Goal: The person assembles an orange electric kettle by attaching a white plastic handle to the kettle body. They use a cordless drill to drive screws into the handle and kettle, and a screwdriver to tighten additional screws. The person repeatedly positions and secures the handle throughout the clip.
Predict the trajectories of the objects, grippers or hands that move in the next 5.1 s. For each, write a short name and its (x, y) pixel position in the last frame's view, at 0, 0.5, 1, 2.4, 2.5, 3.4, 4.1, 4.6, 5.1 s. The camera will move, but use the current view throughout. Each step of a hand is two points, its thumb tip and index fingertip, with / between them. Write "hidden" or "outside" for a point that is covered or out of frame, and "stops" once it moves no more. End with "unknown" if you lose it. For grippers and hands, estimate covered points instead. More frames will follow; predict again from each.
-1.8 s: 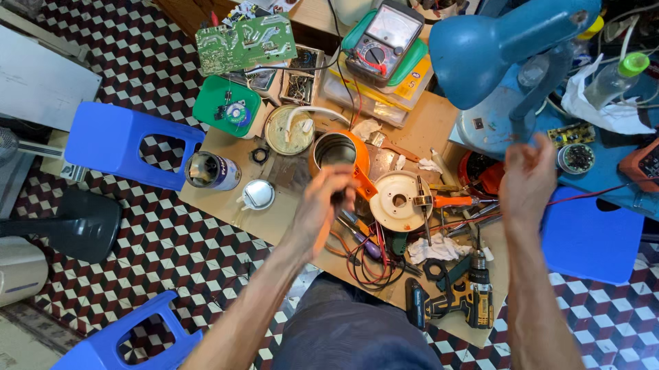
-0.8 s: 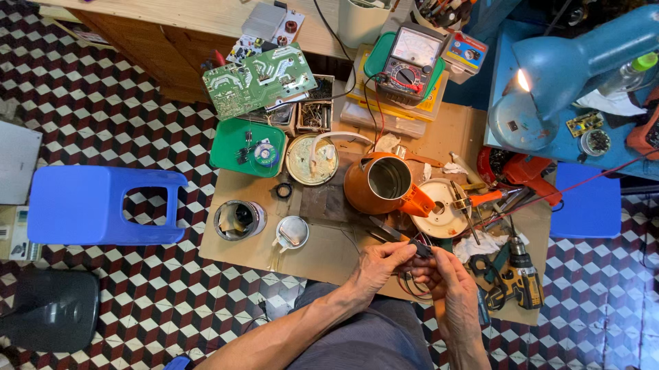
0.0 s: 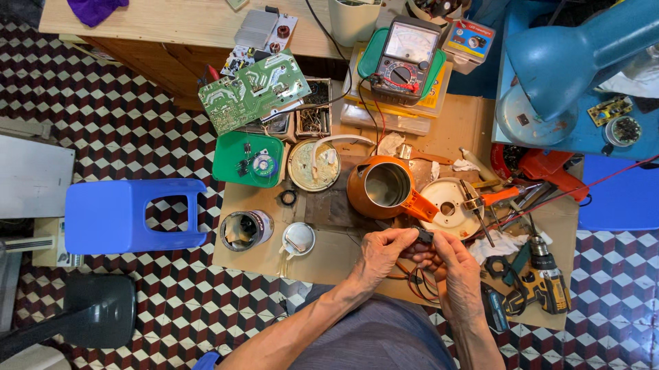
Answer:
orange electric kettle body: (383, 188) (383, 188) (383, 188) (385, 187) (384, 187) (378, 190) (376, 200) stops
small black kettle switch: (424, 236) (422, 231) (416, 229) (426, 211) (422, 209) (415, 203) (410, 199) stops
left hand: (413, 233)/(422, 237) (417, 225)/(423, 231) (405, 215)/(419, 229) (405, 196)/(407, 181) (407, 201)/(409, 181) (393, 206)/(404, 183) (392, 208)/(398, 182) stops
right hand: (441, 238)/(429, 232) (449, 230)/(430, 228) (442, 228)/(426, 226) (432, 221)/(439, 205) (429, 219)/(436, 204) (425, 214)/(428, 198) (420, 206)/(423, 194) (424, 207)/(426, 197) (423, 210)/(424, 198)

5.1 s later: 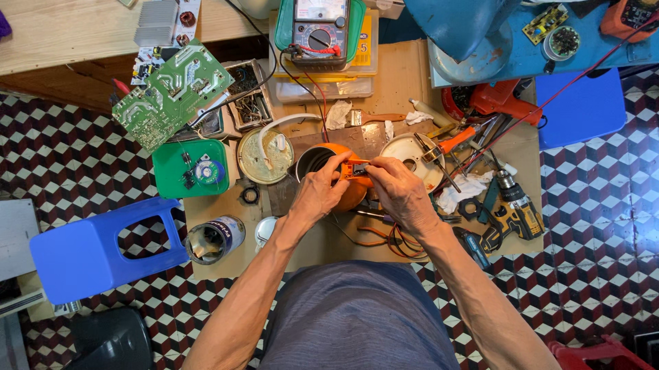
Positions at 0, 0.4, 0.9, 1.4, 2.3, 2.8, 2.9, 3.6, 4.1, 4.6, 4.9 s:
small black kettle switch: (359, 169) (357, 177) (350, 182) (352, 181) (357, 183) (357, 185) (358, 185) (355, 188) (349, 184) (341, 185) (341, 187)
left hand: (346, 182)/(345, 151) (340, 186)/(339, 156) (340, 194)/(333, 162) (345, 188)/(341, 174) (353, 186)/(348, 177) (351, 191)/(349, 178) (353, 192)/(350, 180) (356, 196)/(350, 178) (341, 197)/(341, 170) (335, 198)/(335, 171) (336, 202)/(337, 173)
right hand: (372, 180)/(369, 168) (388, 173)/(385, 158) (372, 180)/(370, 166) (371, 181)/(369, 165) (374, 180)/(372, 165) (375, 182)/(373, 167) (375, 182)/(373, 167) (379, 184)/(372, 169) (375, 181)/(368, 166) (394, 193)/(385, 190) (365, 201)/(358, 193)

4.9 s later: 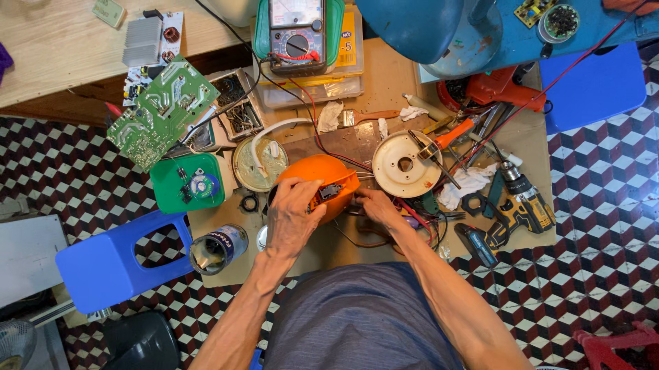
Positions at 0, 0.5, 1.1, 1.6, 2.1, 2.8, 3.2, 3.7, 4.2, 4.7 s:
small black kettle switch: (329, 191) (341, 194) (358, 180) stops
left hand: (321, 209)/(318, 181) (331, 208)/(331, 182) (344, 194)/(344, 167) (349, 211)/(333, 176) (250, 211)/(249, 208) (273, 186)/(270, 181) (275, 183)/(271, 179) (266, 198)/(265, 198) (247, 217)/(252, 206) (237, 223)/(240, 209)
right hand: (360, 200)/(353, 192) (368, 188)/(360, 169) (387, 191)/(386, 173) (381, 193)/(376, 170) (398, 227)/(402, 207) (399, 255)/(403, 238) (400, 256)/(405, 241) (394, 253)/(400, 237) (385, 252)/(386, 232) (380, 255)/(382, 233)

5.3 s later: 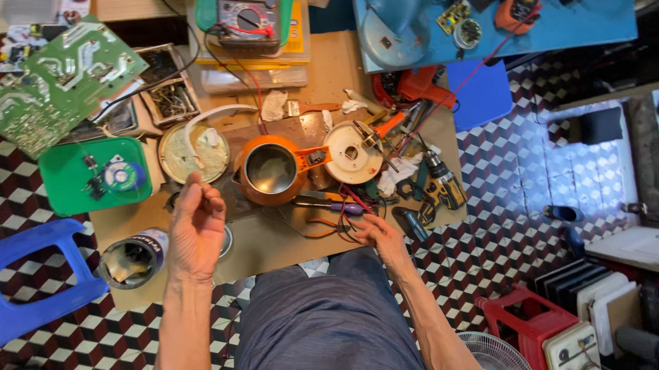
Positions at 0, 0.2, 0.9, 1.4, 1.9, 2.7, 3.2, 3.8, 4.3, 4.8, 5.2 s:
yellow and black cordless drill: (437, 192) (437, 192) (434, 192) (480, 216) (525, 212) (485, 196) (481, 186) (466, 173) (461, 170) stops
left hand: (194, 191)/(196, 179) (196, 192)/(202, 183) (371, 210)/(368, 205) (391, 190)/(395, 194) (373, 165)/(382, 168) (350, 178)/(357, 178) (362, 167)/(368, 164) (339, 159)/(332, 147) (333, 158)/(327, 149) stops
right hand: (370, 229)/(365, 217) (435, 217)/(433, 212) (433, 196)/(428, 197) (470, 216)/(465, 217) (505, 225)/(494, 213) (471, 217)/(465, 214) (469, 195)/(454, 182) (454, 185)/(442, 177) (449, 182)/(436, 177) (443, 187)/(433, 186) (445, 187)/(432, 185)

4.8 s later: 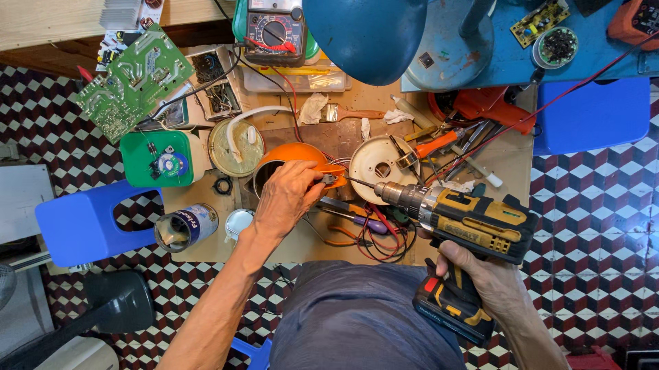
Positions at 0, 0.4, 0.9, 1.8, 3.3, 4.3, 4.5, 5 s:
yellow and black cordless drill: (468, 232) (471, 234) (463, 231) (449, 227) (427, 216) (425, 214) (415, 211) (417, 208)
left hand: (320, 187)/(317, 174) (319, 187)/(316, 175) (319, 188)/(319, 176) (326, 188)/(325, 176) stops
right hand: (445, 247)/(438, 239) (446, 248)/(436, 238) (436, 248)/(434, 248) (421, 252)/(432, 261) (398, 236)/(412, 238) (395, 234)/(400, 216) (384, 229)/(390, 201) (389, 229)/(390, 199)

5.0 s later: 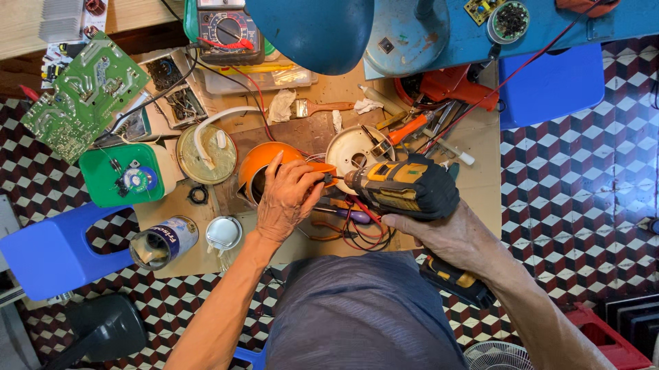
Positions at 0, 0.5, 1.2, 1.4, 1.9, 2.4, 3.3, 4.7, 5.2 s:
small black kettle switch: (326, 179) (323, 178) (320, 179) (320, 180) (320, 180) (321, 179) (322, 182) (293, 187) (293, 187)
yellow and black cordless drill: (412, 195) (409, 194) (404, 195) (404, 195) (402, 195) (401, 194) (400, 198) (479, 214) (492, 228)
left hand: (320, 187)/(319, 174) (319, 186)/(317, 171) (315, 185)/(310, 163) (313, 182)/(310, 160) (314, 181)/(311, 155) (314, 180)/(311, 156) (314, 181)/(313, 157) (298, 204)/(257, 169) (287, 196)/(249, 173)
right hand: (385, 221)/(384, 189) (385, 221)/(385, 196) (384, 223)/(382, 197) (384, 224)/(382, 198) (382, 224)/(380, 194) (383, 222)/(382, 194) (381, 220)/(384, 193) (453, 209)/(448, 208) (399, 180)/(396, 179)

